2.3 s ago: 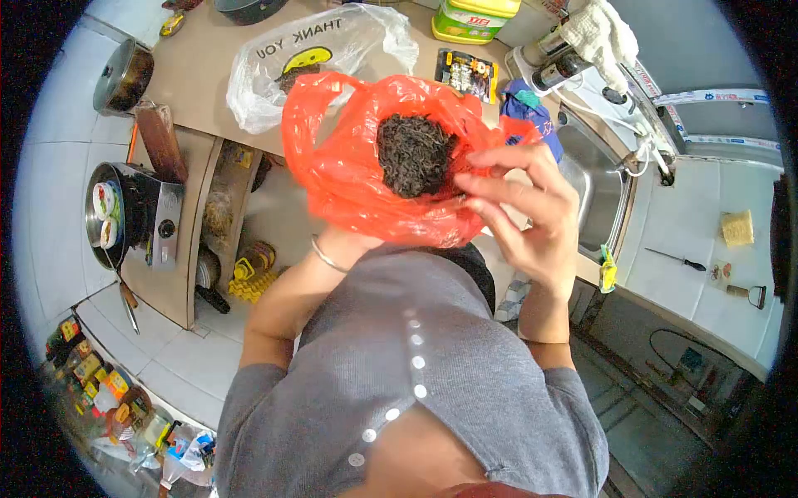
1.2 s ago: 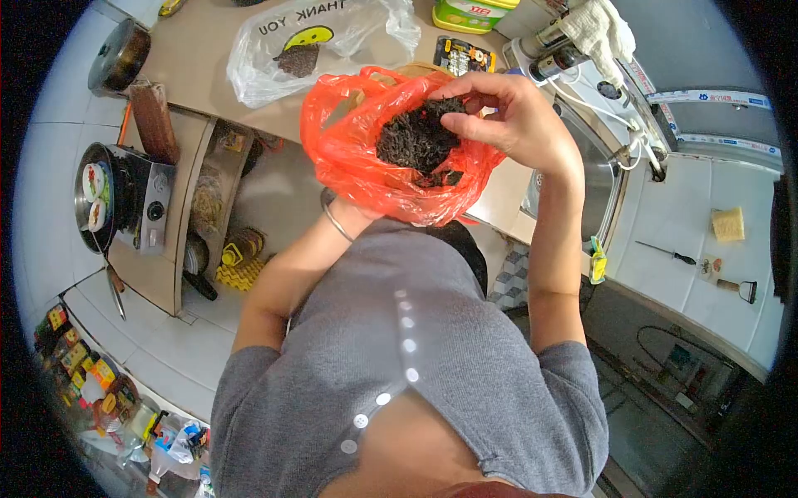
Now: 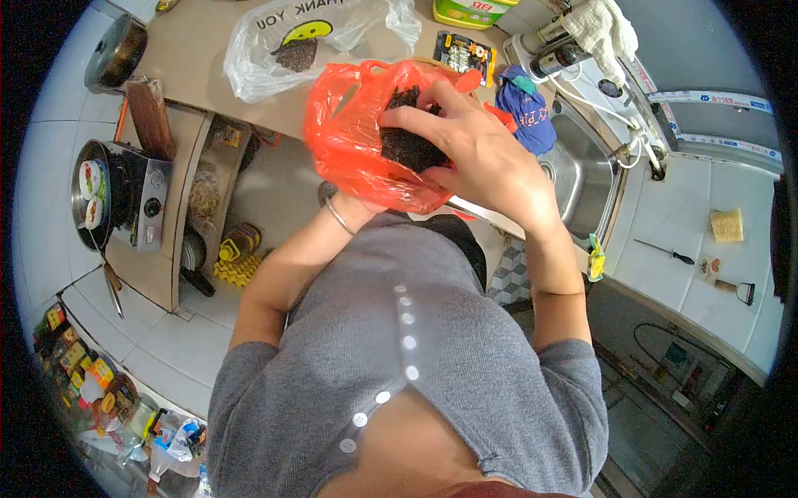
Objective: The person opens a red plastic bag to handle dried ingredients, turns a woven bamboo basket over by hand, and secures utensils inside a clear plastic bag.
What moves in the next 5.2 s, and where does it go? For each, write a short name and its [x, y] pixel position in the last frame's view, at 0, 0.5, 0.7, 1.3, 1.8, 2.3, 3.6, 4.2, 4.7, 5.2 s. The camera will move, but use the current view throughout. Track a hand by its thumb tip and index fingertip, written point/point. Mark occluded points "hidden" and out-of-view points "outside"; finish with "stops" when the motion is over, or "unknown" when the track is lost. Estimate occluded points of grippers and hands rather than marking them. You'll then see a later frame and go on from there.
red plastic bag of dark dried leaves: [387, 137] [391, 139] [389, 136] [393, 124] [407, 103] [442, 107] [436, 116] [392, 126] [241, 171] [272, 140]
left hand: [387, 106]/[425, 84] [385, 100]/[422, 80] [387, 100]/[419, 81] [377, 97]/[409, 78] [374, 81]/[412, 65] [410, 101]/[431, 81] [377, 100]/[422, 91] [356, 104]/[394, 91] [276, 154]/[312, 144] unknown
right hand: [432, 163]/[399, 119] [431, 118]/[417, 95] [435, 115]/[419, 96] [500, 96]/[493, 95] [457, 136]/[453, 117] [501, 115]/[514, 84] [452, 146]/[481, 100] [481, 118]/[475, 93] [408, 164]/[396, 123] [499, 43]/[468, 31]

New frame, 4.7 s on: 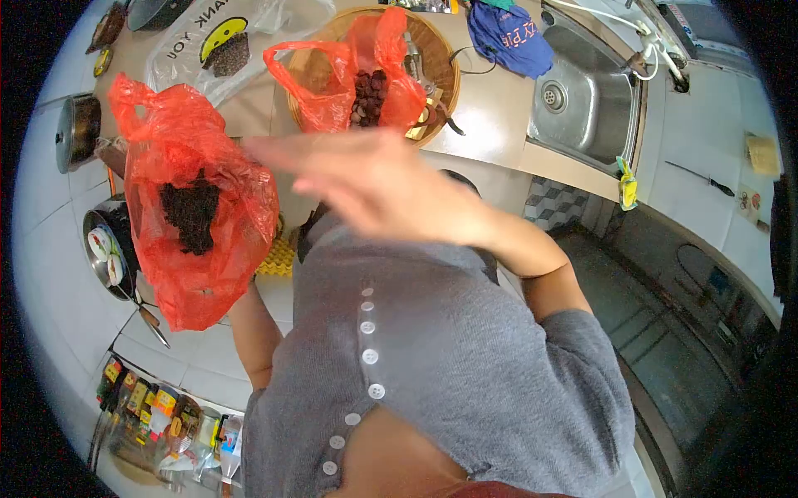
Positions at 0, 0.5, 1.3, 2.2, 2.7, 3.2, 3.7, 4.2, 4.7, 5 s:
red plastic bag of dark dried leaves: [194, 212] [198, 182] [216, 103] [170, 42] hidden outside [195, 17] [182, 70] [88, 97] [202, 250]
right hand: [312, 173]/[266, 140] outside unknown

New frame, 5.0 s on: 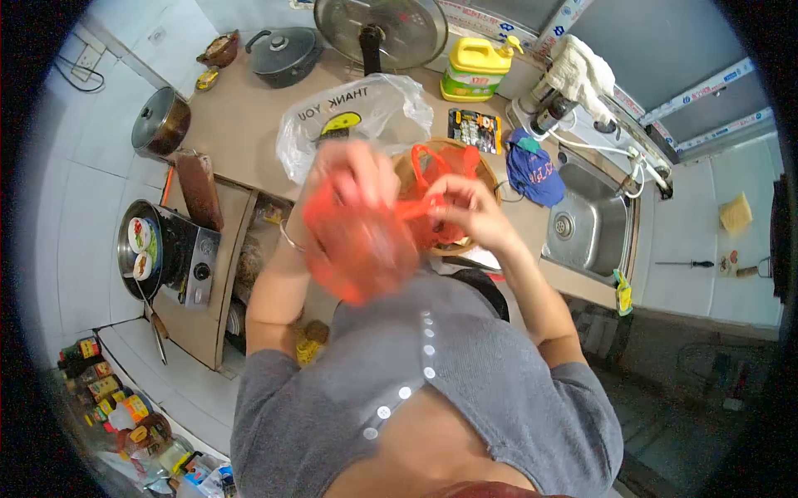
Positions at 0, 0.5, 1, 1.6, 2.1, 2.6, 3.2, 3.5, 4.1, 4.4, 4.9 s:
red plastic bag of dark dried leaves: [362, 243] [434, 199] [407, 177] [410, 163] [424, 163] [426, 155] [424, 173] [423, 176] [425, 146] [432, 160] [439, 182]
left hand: [338, 203]/[361, 190] [427, 213]/[422, 204] [385, 158]/[390, 147] [400, 167]/[398, 148] [405, 162]/[403, 154] [420, 168]/[414, 156] [421, 188]/[418, 171] [425, 199]/[429, 168] [428, 164]/[433, 149] [429, 181]/[432, 158] [439, 182]/[448, 157]
right hand: [430, 213]/[430, 205] [474, 148]/[468, 141] [475, 150]/[480, 143] [399, 213]/[410, 170] [406, 192]/[414, 173] [421, 172]/[432, 159] [434, 183]/[435, 173] [444, 175]/[450, 163] [438, 167]/[443, 155] [440, 173]/[442, 167] [441, 183]/[448, 179]

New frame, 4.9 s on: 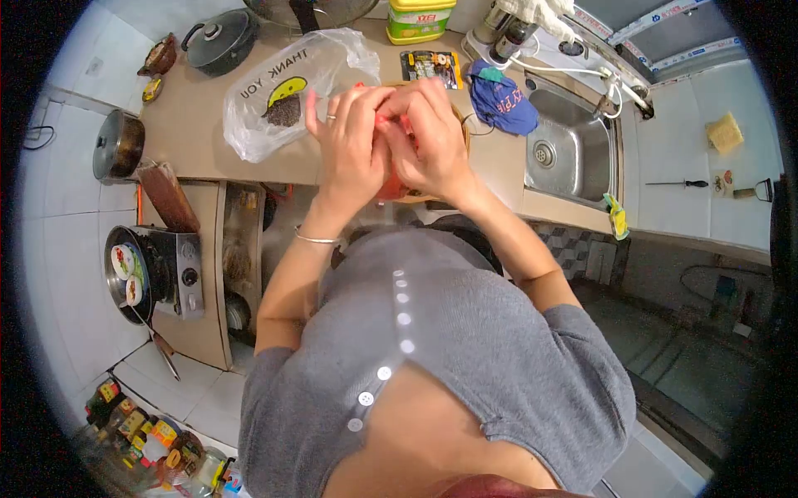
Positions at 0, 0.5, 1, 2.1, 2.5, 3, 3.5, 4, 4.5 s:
red plastic bag of dark dried leaves: [384, 122] [344, 140] [425, 157] [388, 136] hidden hidden hidden hidden hidden
red plastic bag of reddish-brown dried pieces: [394, 184] [394, 184] [409, 130] [402, 135] [394, 138] [230, 218] [241, 248] [245, 214] [266, 202]
left hand: [386, 123]/[390, 93] [333, 126]/[336, 111] [402, 132]/[417, 129] [316, 118]/[314, 110] [375, 123]/[366, 87] [236, 188]/[227, 168] [227, 215]/[206, 197] [195, 190]/[217, 176] [240, 205]/[243, 204]
right hand: [387, 123]/[391, 115] [385, 94]/[386, 83] [436, 113]/[444, 92] [465, 99]/[456, 84] [412, 107]/[408, 90] [270, 198]/[259, 183] [226, 211]/[221, 209] [240, 176]/[231, 169] [278, 163]/[278, 157]

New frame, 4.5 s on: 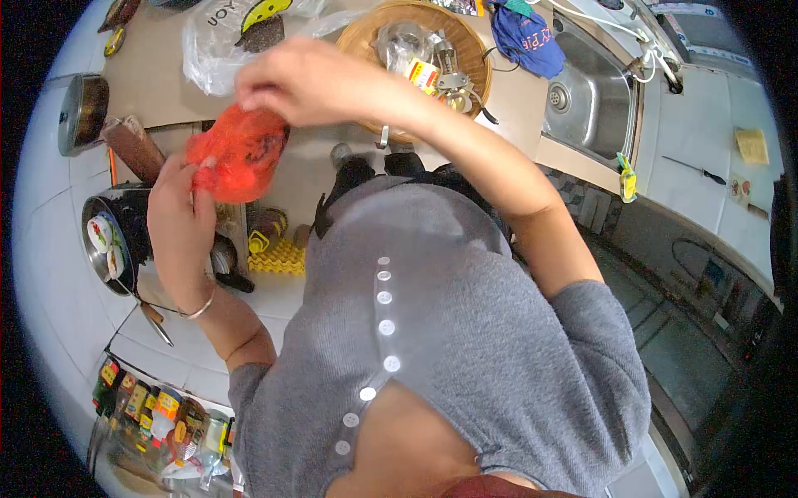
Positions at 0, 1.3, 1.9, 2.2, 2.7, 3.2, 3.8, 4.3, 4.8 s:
red plastic bag of reddish-brown dried pieces: [241, 156] [262, 88] [286, 67] [280, 64] [261, 88] [280, 86] [288, 92] [293, 112] [275, 91]
left hand: [205, 171]/[210, 166] [201, 135]/[208, 118] [273, 116]/[227, 72] [283, 92]/[252, 35] [266, 97]/[260, 72] [235, 93]/[238, 77] [226, 96]/[243, 94] [266, 83]/[264, 88] [264, 103]/[244, 106]
right hand: [251, 108]/[251, 100] [271, 28]/[276, 25] [317, 79]/[318, 30] [310, 81]/[303, 22] [269, 92]/[264, 66] [261, 45]/[262, 54] [277, 53]/[286, 50] [254, 75]/[261, 63] [292, 100]/[299, 98]

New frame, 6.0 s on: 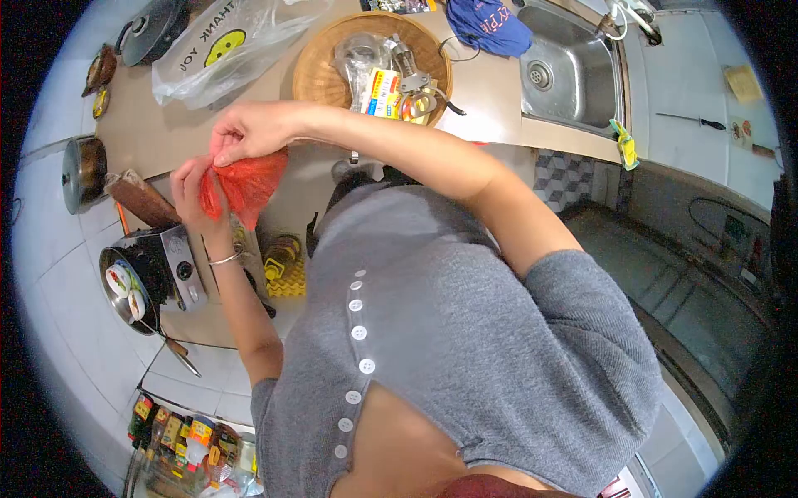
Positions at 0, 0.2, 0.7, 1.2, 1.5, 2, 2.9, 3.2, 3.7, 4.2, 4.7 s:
red plastic bag of reddish-brown dried pieces: [249, 181] [247, 180] [267, 144] [245, 100] [245, 90] stops
metal winged corkscrew: [413, 80] [413, 80] [413, 80] [412, 87] [411, 81] [502, 103] [486, 112] stops
yellow printed packet: [390, 97] [390, 97] [390, 97] [390, 97] [390, 97] [390, 97] [387, 92] [393, 88] [573, 153] [512, 205] [508, 141]
clear plastic bag of metal utensils: [364, 68] [364, 68] [364, 68] [364, 68] [364, 68] [364, 68] [352, 82] [348, 82] [368, 83] stops
left hand: [211, 164]/[206, 155] [206, 171]/[206, 159] [213, 155]/[212, 154] [209, 125]/[199, 119] [248, 118]/[188, 128] [348, 110]/[335, 90] [335, 86]/[334, 79] [331, 88]/[330, 80] [343, 92]/[332, 80] [325, 94]/[316, 80] [360, 129]/[339, 115]
right hand: [219, 164]/[220, 159] [225, 163]/[226, 154] [316, 68]/[310, 61] [400, 65]/[418, 57] [403, 61]/[418, 48] [501, 82]/[503, 71] [396, 94]/[398, 69] [400, 84]/[406, 62] [579, 157]/[577, 151] [517, 203]/[516, 204] [506, 145]/[508, 146]

